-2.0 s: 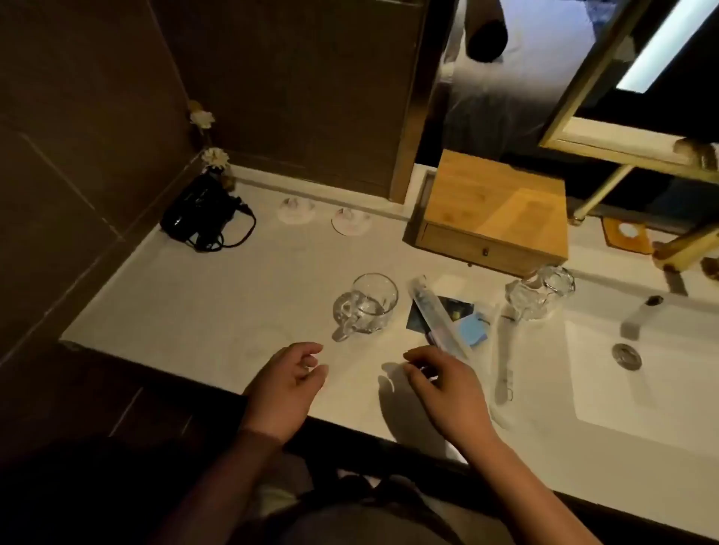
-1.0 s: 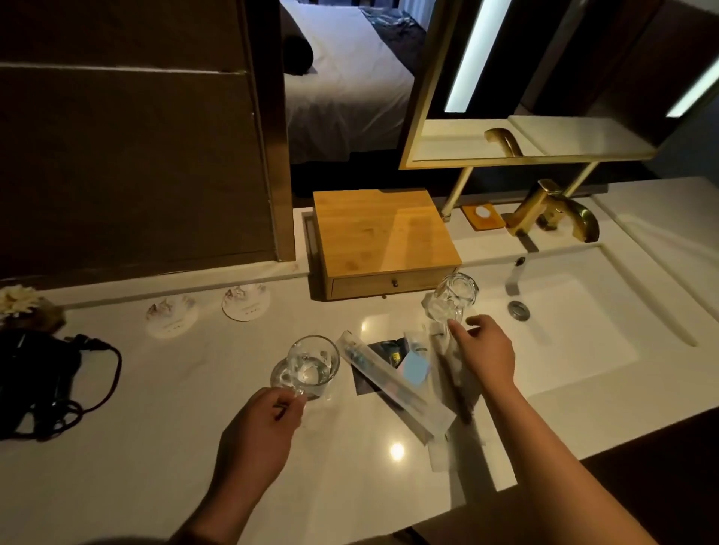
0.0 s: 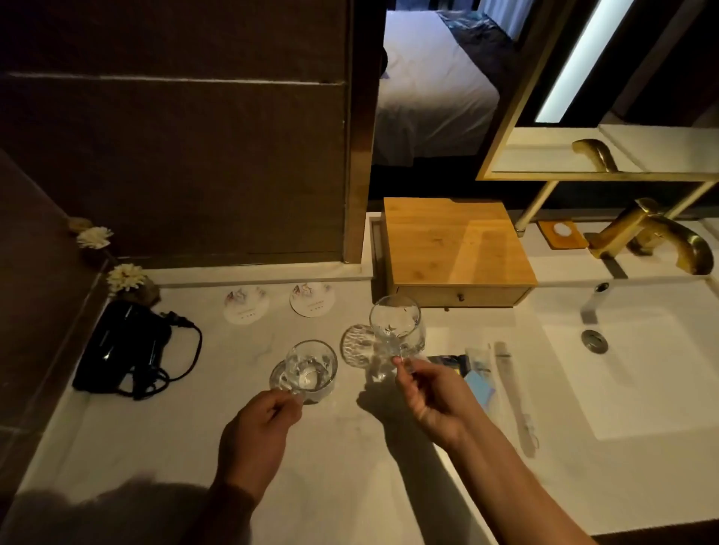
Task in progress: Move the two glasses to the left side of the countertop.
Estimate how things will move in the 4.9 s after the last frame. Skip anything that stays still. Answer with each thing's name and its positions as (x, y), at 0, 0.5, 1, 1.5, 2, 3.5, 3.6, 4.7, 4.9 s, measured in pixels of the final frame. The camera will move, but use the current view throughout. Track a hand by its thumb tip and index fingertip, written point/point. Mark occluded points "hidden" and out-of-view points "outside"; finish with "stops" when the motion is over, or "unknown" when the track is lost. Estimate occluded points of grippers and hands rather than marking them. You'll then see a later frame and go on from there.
clear glass mug: (310, 371) (298, 374) (298, 372) (298, 373) (299, 373) (230, 286) stops
clear glass mug: (397, 326) (371, 339) (382, 347) (384, 347) (384, 348) (328, 280) (328, 281) (311, 284) (312, 284)
left hand: (299, 405)/(300, 401) (286, 407)/(288, 410) (284, 406)/(287, 411) (286, 403)/(288, 412) (287, 402)/(290, 414) (222, 304)/(225, 310) (222, 307)/(228, 313) (229, 304)/(230, 306) (230, 302)/(231, 303)
right hand: (400, 368)/(394, 361) (375, 377)/(371, 370) (372, 387)/(363, 381) (398, 392)/(389, 399) (379, 380)/(384, 390) (324, 302)/(328, 312) (323, 302)/(328, 312) (300, 306)/(305, 314) (301, 307)/(306, 314)

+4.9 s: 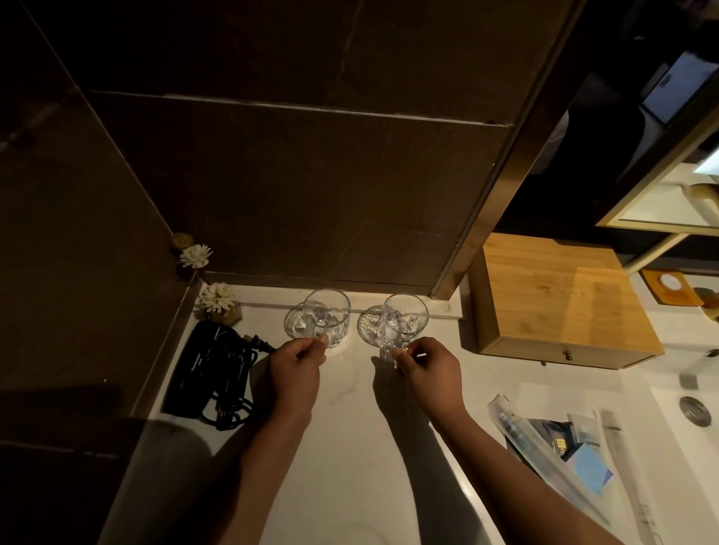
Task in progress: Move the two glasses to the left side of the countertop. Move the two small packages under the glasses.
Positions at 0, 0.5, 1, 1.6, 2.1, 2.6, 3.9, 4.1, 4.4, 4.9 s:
small blue and pink box: (590, 469) (590, 469) (590, 469) (590, 469) (590, 469) (590, 469) (592, 469) (523, 471) (402, 445) hidden
black sachet: (552, 438) (552, 438) (552, 438) (552, 438) (552, 438) (552, 438) (492, 439) (439, 447) (345, 441) (368, 434)
long wrapped toothbrush: (552, 463) (552, 463) (552, 463) (552, 463) (552, 463) (539, 470) (645, 491) stops
left hand: (325, 336)/(327, 338) (332, 343)/(334, 347) (332, 343)/(334, 347) (322, 365)/(314, 352) (486, 473)/(482, 455) (550, 477)/(548, 478) (476, 438)/(482, 435) (426, 447)/(429, 443) (335, 445)/(334, 438) (363, 434)/(361, 419)
right hand: (396, 348)/(401, 357) (395, 347)/(400, 358) (397, 347)/(400, 358) (407, 352)/(408, 360) (587, 478)/(586, 467) (608, 521)/(597, 509) (575, 471)/(583, 439) (522, 457)/(528, 441) (398, 436)/(403, 399) (389, 412)/(395, 376)

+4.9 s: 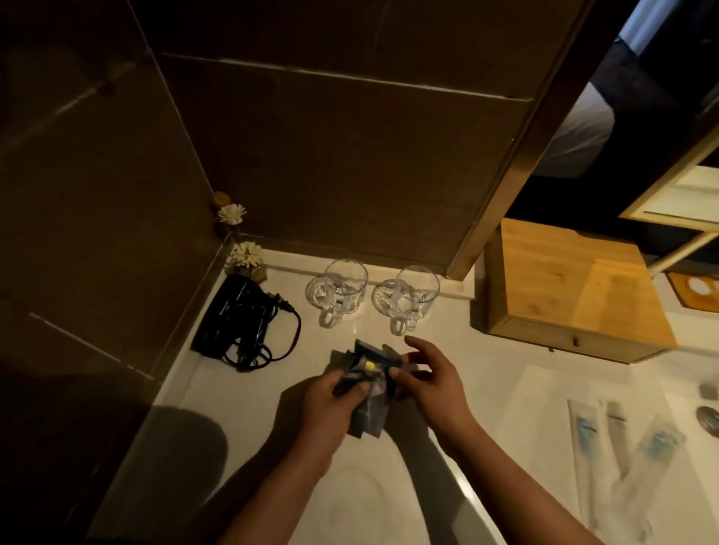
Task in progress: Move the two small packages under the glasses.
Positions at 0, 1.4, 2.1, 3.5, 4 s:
small blue and pink box: hidden (336, 368) (334, 351) stops
black sachet: (371, 385) (410, 379) (401, 364) (404, 356) (404, 355)
left hand: (366, 385)/(366, 373) (333, 418)/(339, 383) (332, 389)/(338, 361) (334, 385)/(340, 355) (333, 384)/(342, 356)
right hand: (393, 369)/(401, 338) (415, 412)/(424, 381) (392, 398)/(398, 368) (394, 384)/(403, 356) (397, 385)/(403, 359)

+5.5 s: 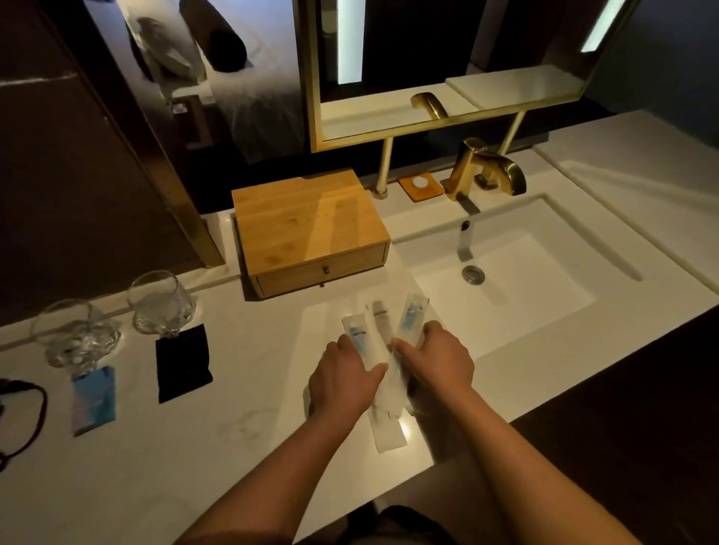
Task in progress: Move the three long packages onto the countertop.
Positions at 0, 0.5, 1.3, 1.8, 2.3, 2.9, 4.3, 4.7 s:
long wrapped toothbrush: (403, 348) (413, 353) (182, 495) (165, 486) (155, 490) (121, 512) stops
long wrapped toothbrush: (374, 382) (345, 391) (85, 542) outside outside (70, 543) (75, 544) (79, 539)
left hand: (387, 359)/(352, 341) (347, 370)/(326, 347) (101, 499)/(75, 497) (60, 528)/(64, 513) (32, 512)/(65, 522) (76, 524)/(68, 513) (75, 522)/(78, 485) (39, 524)/(41, 491)
right hand: (394, 338)/(418, 338) (406, 340)/(407, 335) (241, 440)/(231, 443) (201, 477)/(216, 452) (202, 475)/(215, 450) (121, 503)/(131, 483) (63, 535)/(98, 497) (145, 487)/(156, 458)

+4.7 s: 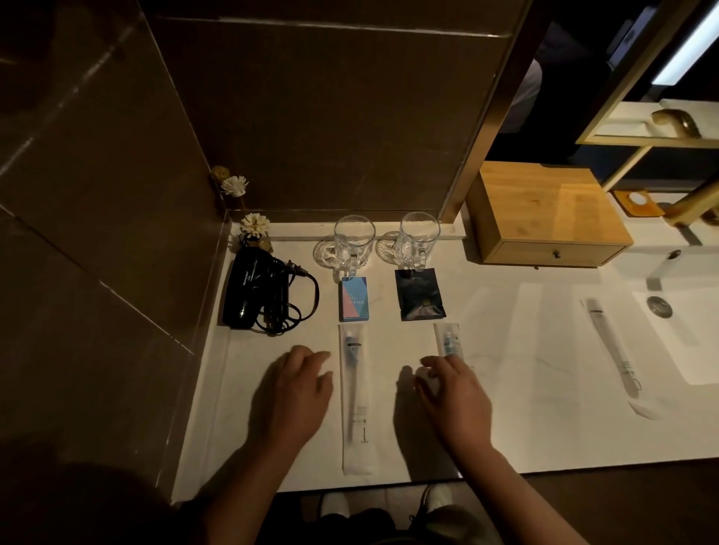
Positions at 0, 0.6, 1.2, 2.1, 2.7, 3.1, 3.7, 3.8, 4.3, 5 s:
long wrapped toothbrush: (457, 371) (441, 402) (406, 393) (398, 394) stops
long wrapped comb: (615, 351) (615, 351) (615, 351) (615, 351) (615, 351) (607, 337) (561, 364) (540, 371) (477, 396) (455, 385)
left hand: (329, 375)/(325, 352) (314, 374)/(308, 347) stops
right hand: (416, 378)/(422, 359) (442, 385)/(435, 377) (406, 382)/(411, 370) (401, 376)/(405, 360) (414, 370)/(420, 361) (597, 351)/(607, 340) (571, 375)/(569, 374) (551, 381)/(550, 378) (499, 395)/(498, 379) (465, 384)/(463, 388)

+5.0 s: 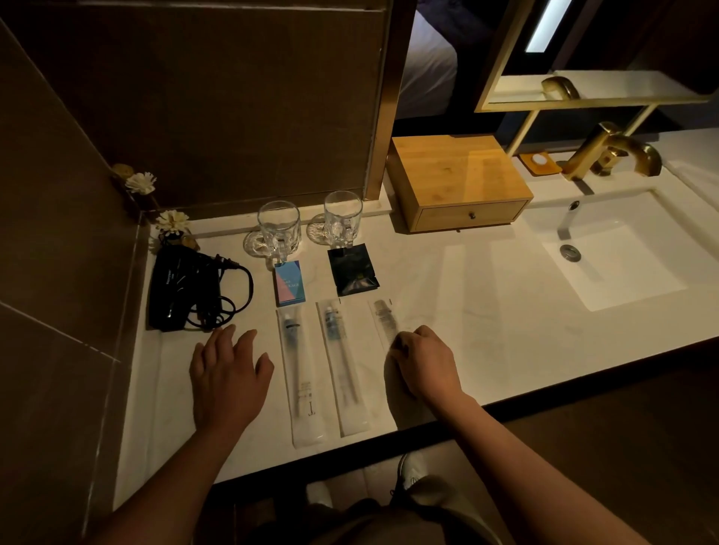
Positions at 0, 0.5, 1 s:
right hand: (401, 343)/(401, 349) (389, 341)/(389, 348) (388, 338)/(387, 340)

